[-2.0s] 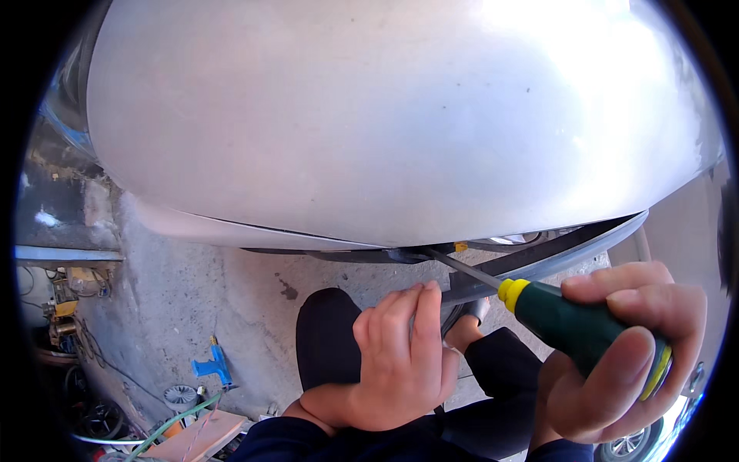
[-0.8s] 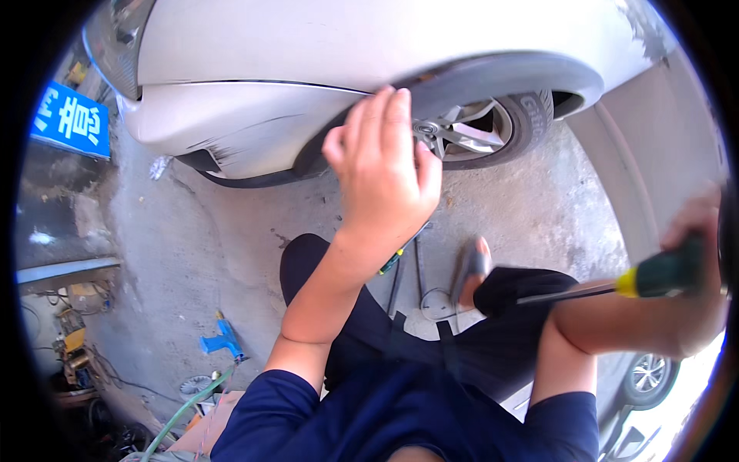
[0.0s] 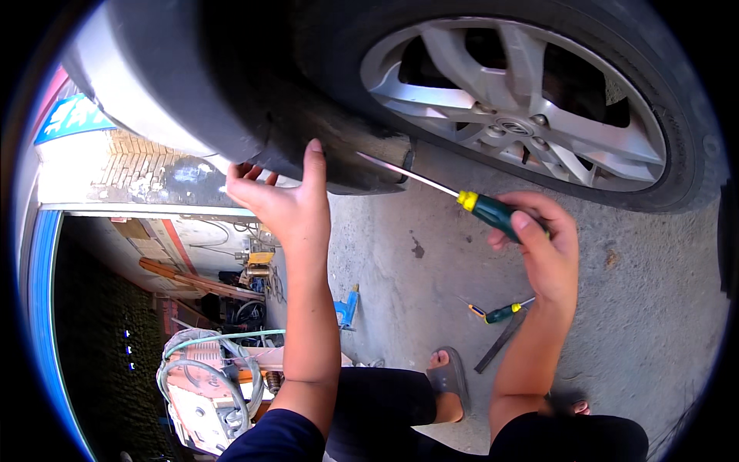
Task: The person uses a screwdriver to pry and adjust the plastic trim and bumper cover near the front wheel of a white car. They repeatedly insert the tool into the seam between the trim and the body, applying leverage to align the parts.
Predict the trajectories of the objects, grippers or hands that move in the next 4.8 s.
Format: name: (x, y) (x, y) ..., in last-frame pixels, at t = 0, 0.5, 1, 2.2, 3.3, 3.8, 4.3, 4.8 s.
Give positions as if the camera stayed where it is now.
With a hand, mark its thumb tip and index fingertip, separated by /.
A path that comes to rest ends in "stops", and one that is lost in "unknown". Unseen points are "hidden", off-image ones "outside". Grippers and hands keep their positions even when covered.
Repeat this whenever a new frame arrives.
large green and yellow flathead screwdriver: (468, 201) (447, 186) (419, 175) (401, 188) (431, 184) (428, 202) (425, 215) (424, 212)
left hand: (313, 143)/(245, 154) (287, 138)/(235, 166) (289, 135)/(236, 165) (296, 166)/(250, 164) (390, 308)/(389, 283) (410, 300)/(410, 270) (422, 298)/(424, 266) (404, 311)/(405, 283)
right hand: (512, 215)/(502, 200) (470, 219)/(459, 184) (441, 194)/(433, 172) (413, 201)/(413, 190) (444, 194)/(440, 183) (435, 213)/(436, 203) (429, 225)/(433, 215) (427, 223)/(437, 215)

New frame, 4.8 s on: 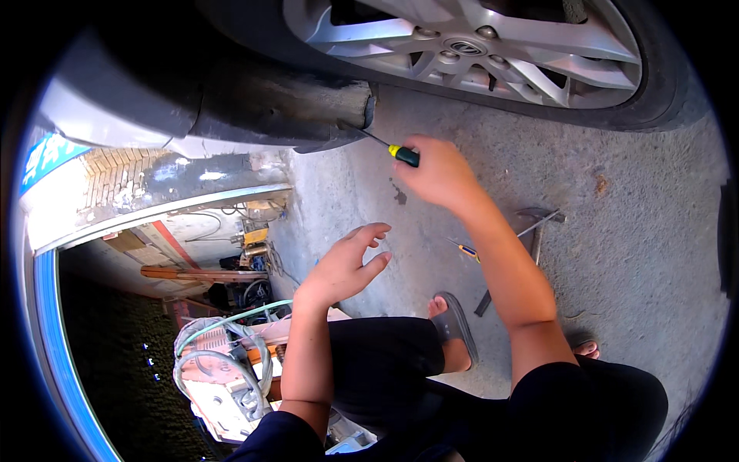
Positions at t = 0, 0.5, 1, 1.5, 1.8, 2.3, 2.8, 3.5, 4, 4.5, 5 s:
large green and yellow flathead screwdriver: (394, 150) (381, 207) (371, 207) (395, 183) (402, 166) (354, 195) (399, 160) (415, 151) (394, 192) (368, 197) (401, 179)
left hand: (388, 257)/(385, 228) (353, 170)/(356, 164) (352, 163)/(358, 159) (355, 171)/(359, 161) (339, 173)/(344, 163) (334, 167)/(344, 158) (349, 168)/(359, 159) (302, 140)/(294, 127) (316, 137)/(311, 125) (319, 137)/(314, 122) (319, 144)/(308, 126)
right hand: (399, 160)/(410, 152) (376, 222)/(384, 220) (366, 220)/(372, 219) (390, 195)/(398, 191) (400, 179)/(408, 169) (351, 219)/(357, 214) (403, 177)/(401, 158) (411, 167)/(418, 149) (384, 205)/(397, 190) (355, 214)/(370, 186) (402, 195)/(398, 170)

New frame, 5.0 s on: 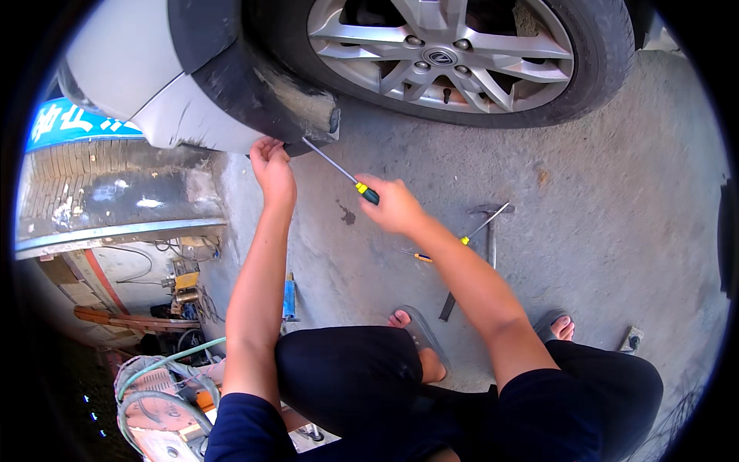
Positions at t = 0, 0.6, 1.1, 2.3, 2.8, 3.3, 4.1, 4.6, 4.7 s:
large green and yellow flathead screwdriver: (360, 187) (366, 170) (368, 171) (433, 197) hidden hidden (427, 230) (276, 181) (279, 177)
left hand: (279, 154)/(270, 136) (269, 159)/(259, 147) (270, 157)/(262, 146) (314, 144)/(301, 132) (310, 148)/(299, 136) (308, 149)/(298, 138) (308, 147)/(296, 136) (317, 136)/(308, 136) (313, 133)/(307, 136)
right hand: (363, 202)/(357, 179) (372, 181)/(360, 165) (372, 180)/(363, 165) (419, 203)/(423, 206) (451, 204)/(458, 199) (451, 189)/(461, 188) (416, 231)/(428, 228) (279, 160)/(274, 137) (282, 157)/(277, 136)

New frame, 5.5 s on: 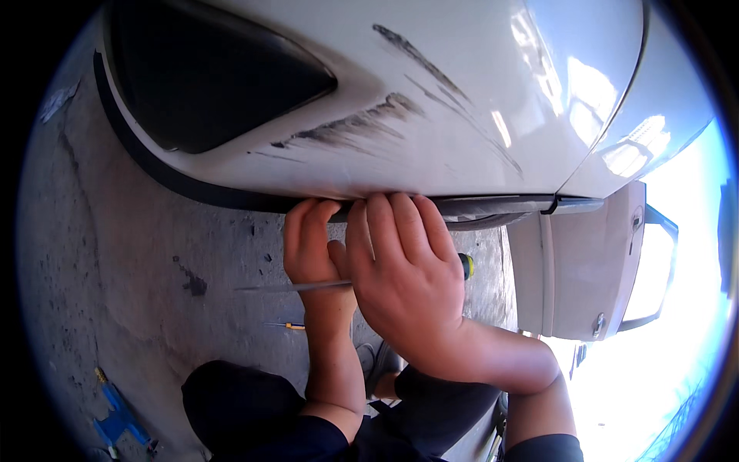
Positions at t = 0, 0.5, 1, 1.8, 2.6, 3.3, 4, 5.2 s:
large green and yellow flathead screwdriver: (346, 283) (367, 286) (433, 276) (423, 275) (571, 227) (469, 223) (467, 255) (540, 332)
left hand: (334, 230)/(336, 202) (332, 236)/(343, 211) (335, 230)/(346, 217) (338, 230)/(345, 224) (335, 224)/(343, 215) (329, 225)/(342, 216) (341, 229)/(348, 224) (326, 237)/(339, 207)
right hand: (357, 249)/(369, 212) (388, 255)/(388, 218) (461, 244)/(443, 197) (454, 240)/(438, 203) (601, 280)/(582, 224) (523, 264)/(536, 250) (522, 302)/(517, 248) (562, 352)/(566, 318)

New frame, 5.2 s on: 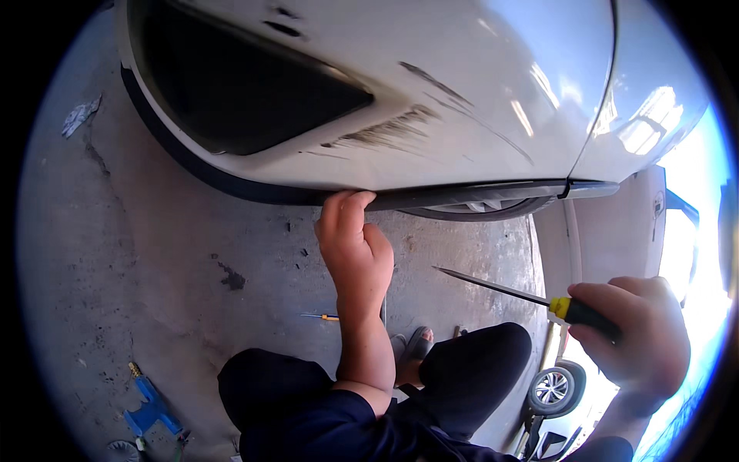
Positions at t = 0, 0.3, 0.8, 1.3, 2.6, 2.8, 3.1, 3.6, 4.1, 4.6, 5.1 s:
large green and yellow flathead screwdriver: (559, 306) (502, 271) (467, 247) (416, 212) (471, 184) (467, 190) (447, 194) (441, 212) (466, 209) (474, 225) (575, 276)
left hand: (357, 225)/(368, 196) (351, 221)/(351, 187) (292, 186)/(286, 169) (326, 173)/(281, 168) (319, 173)/(286, 156) (325, 173)/(296, 156) (327, 170)/(293, 160) (321, 161)/(279, 153) (313, 163)/(274, 155) (323, 186)/(273, 177) (301, 198)/(322, 177)
right hand: (581, 326)/(583, 292) (523, 279)/(528, 271) (474, 245)/(474, 238) (423, 220)/(413, 217) (470, 201)/(457, 179) (471, 205)/(453, 185) (456, 206)/(434, 191) (449, 224)/(435, 204) (471, 217)/(454, 206) (477, 230)/(469, 211) (623, 277)/(610, 250)

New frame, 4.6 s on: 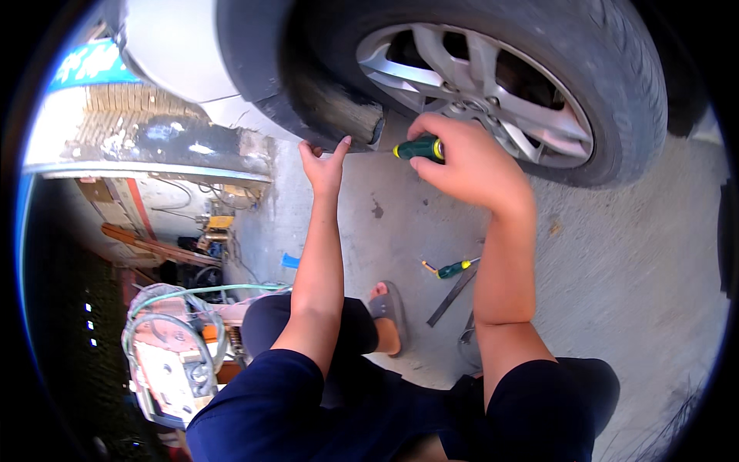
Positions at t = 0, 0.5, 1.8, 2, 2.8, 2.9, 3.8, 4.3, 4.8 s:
large green and yellow flathead screwdriver: (401, 150) (237, 179) (242, 146) (249, 142) (249, 147) (252, 145) (257, 147) stops
left hand: (350, 139)/(318, 139) (319, 147)/(345, 134) (321, 143)/(337, 149) stops
right hand: (417, 157)/(420, 135) (166, 177)/(196, 140) (197, 157)/(216, 160) (222, 161)/(228, 158) (208, 163)/(229, 162) (214, 153)/(234, 154) (219, 160)/(240, 157) (225, 159)/(246, 160) (210, 156)/(233, 155)

